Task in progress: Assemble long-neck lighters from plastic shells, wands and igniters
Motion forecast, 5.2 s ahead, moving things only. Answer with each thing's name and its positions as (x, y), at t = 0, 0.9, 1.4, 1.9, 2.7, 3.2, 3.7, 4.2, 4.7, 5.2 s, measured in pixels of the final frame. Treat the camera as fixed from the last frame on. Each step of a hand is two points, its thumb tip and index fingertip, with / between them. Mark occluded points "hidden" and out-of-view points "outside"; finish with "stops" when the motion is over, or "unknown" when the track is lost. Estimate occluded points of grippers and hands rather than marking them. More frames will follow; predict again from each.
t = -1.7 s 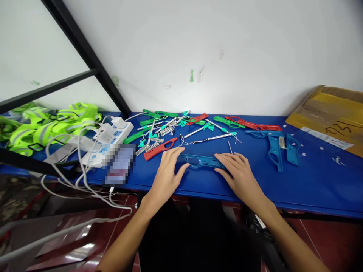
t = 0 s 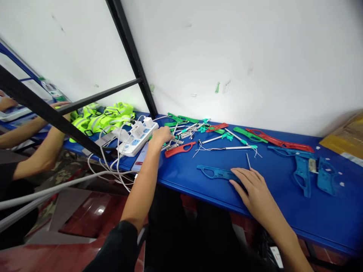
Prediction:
metal wand with teal collar and wired igniter: hidden hidden (191, 100) (202, 106) (190, 127) (185, 114) (168, 104) (209, 146) (206, 163) (202, 160)
left hand: (174, 134)/(171, 133) (170, 121)/(169, 126) (176, 97)/(181, 101) (188, 106)/(193, 103) (178, 123)/(182, 127) (172, 112)/(175, 119) (156, 107)/(161, 111) (193, 141)/(200, 142) (202, 165)/(205, 163) (193, 158)/(195, 161)
right hand: (233, 182)/(229, 171) (233, 182)/(230, 172) (235, 178)/(235, 165) (209, 127)/(215, 117) (205, 133)/(208, 134) (207, 110)/(205, 107) (203, 113)/(201, 114) (222, 154)/(230, 165) (220, 165)/(218, 162) (218, 173)/(215, 154)

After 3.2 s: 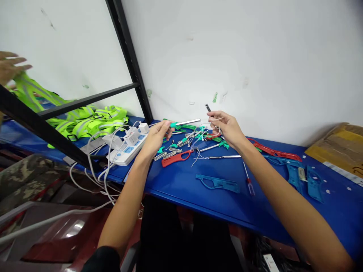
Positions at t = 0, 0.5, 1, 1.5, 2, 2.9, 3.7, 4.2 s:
metal wand with teal collar and wired igniter: (185, 122) (168, 112) (211, 156) (205, 172) (201, 170) (194, 164) (196, 167) (197, 165)
left hand: (173, 120)/(174, 127) (156, 115)/(160, 119) (195, 152)/(202, 152) (202, 175)/(205, 172) (192, 168)/(194, 171) (184, 161)/(188, 161) (194, 169)/(192, 166) (195, 166)/(192, 167)
right hand: (207, 119)/(204, 116) (202, 122)/(199, 122) (224, 165)/(231, 176) (220, 174)/(217, 171) (219, 184)/(214, 163) (227, 179)/(221, 167) (226, 174)/(222, 166) (222, 182)/(221, 184)

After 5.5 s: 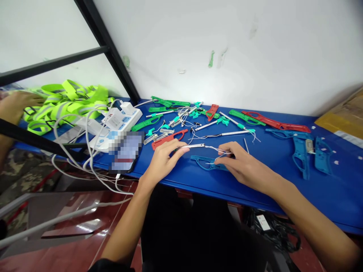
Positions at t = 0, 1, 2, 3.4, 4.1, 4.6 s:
metal wand with teal collar and wired igniter: (191, 147) (192, 147) (216, 163) (212, 166) (207, 148) (196, 141)
left hand: (188, 148)/(190, 148) (186, 148)/(188, 149) (229, 168)/(218, 162) (221, 169)/(221, 174) (219, 156)/(204, 171) (206, 145)/(201, 152)
right hand: (228, 162)/(214, 162) (228, 155)/(216, 151) (219, 141)/(214, 133) (215, 141)/(230, 155) (214, 147)/(218, 150) (211, 156)/(210, 155)

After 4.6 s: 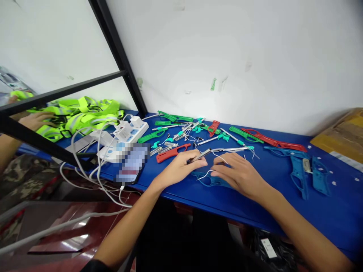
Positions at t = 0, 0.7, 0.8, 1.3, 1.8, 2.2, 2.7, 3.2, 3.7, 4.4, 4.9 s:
metal wand with teal collar and wired igniter: (199, 156) (196, 165) (197, 167) (198, 166) (200, 172) (205, 177) (199, 168) (203, 172) (197, 169) (199, 167) (187, 175)
left hand: (208, 161)/(204, 167) (198, 170)/(204, 164) (198, 172)/(204, 166) (198, 172)/(204, 164) (200, 175)/(206, 169) (206, 179)/(208, 175) (200, 170)/(203, 166) (202, 174)/(207, 168) (197, 169)/(204, 165) (190, 171)/(206, 162) (197, 172)/(207, 173)
right hand: (213, 172)/(212, 170) (216, 168)/(226, 189) (213, 170)/(225, 192) (213, 172)/(226, 195) (211, 175)/(232, 195) (211, 178)/(235, 193) (213, 165)/(215, 177) (217, 173)/(212, 174) (209, 182)/(205, 158) (215, 177)/(205, 166) (213, 184)/(210, 181)

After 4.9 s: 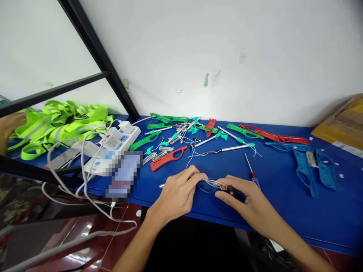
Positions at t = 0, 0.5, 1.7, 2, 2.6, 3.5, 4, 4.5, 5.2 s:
metal wand with teal collar and wired igniter: (184, 183) (183, 183) (183, 185) (183, 185) (180, 186) (176, 176) (175, 177) (175, 178) (174, 181)
left hand: (195, 179)/(207, 178) (208, 187)/(207, 184) (198, 179)/(200, 182) (210, 193)/(212, 187) (208, 192)/(208, 190) (195, 183)/(198, 182) (194, 181)/(201, 179) (194, 182)/(201, 176) (194, 181)/(197, 180)
right hand: (214, 192)/(210, 187) (219, 188)/(214, 193) (219, 190)/(211, 182) (221, 190)/(210, 184) (218, 197)/(206, 191) (219, 182)/(214, 180) (223, 181)/(215, 178) (221, 180)/(216, 179) (222, 186)/(217, 188)

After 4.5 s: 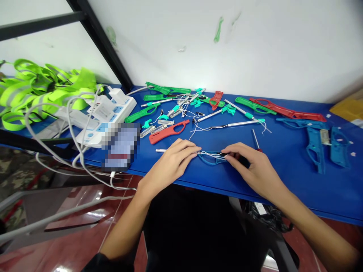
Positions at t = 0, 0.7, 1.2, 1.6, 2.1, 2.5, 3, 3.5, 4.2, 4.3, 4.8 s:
left hand: (197, 155)/(205, 150) (197, 155)/(200, 155) (207, 158)/(209, 152) (208, 153)/(207, 153) (211, 159)/(210, 155) (204, 160)/(206, 155) (202, 159)/(210, 151) (203, 157)/(205, 159) (207, 157)/(208, 156) (209, 161)/(209, 158) (210, 153)/(207, 155)
right hand: (227, 155)/(221, 154) (228, 160)/(221, 162) (228, 159)/(220, 148) (227, 158)/(220, 157) (226, 160)/(220, 161) (228, 159)/(220, 161) (225, 160)/(219, 162) stops

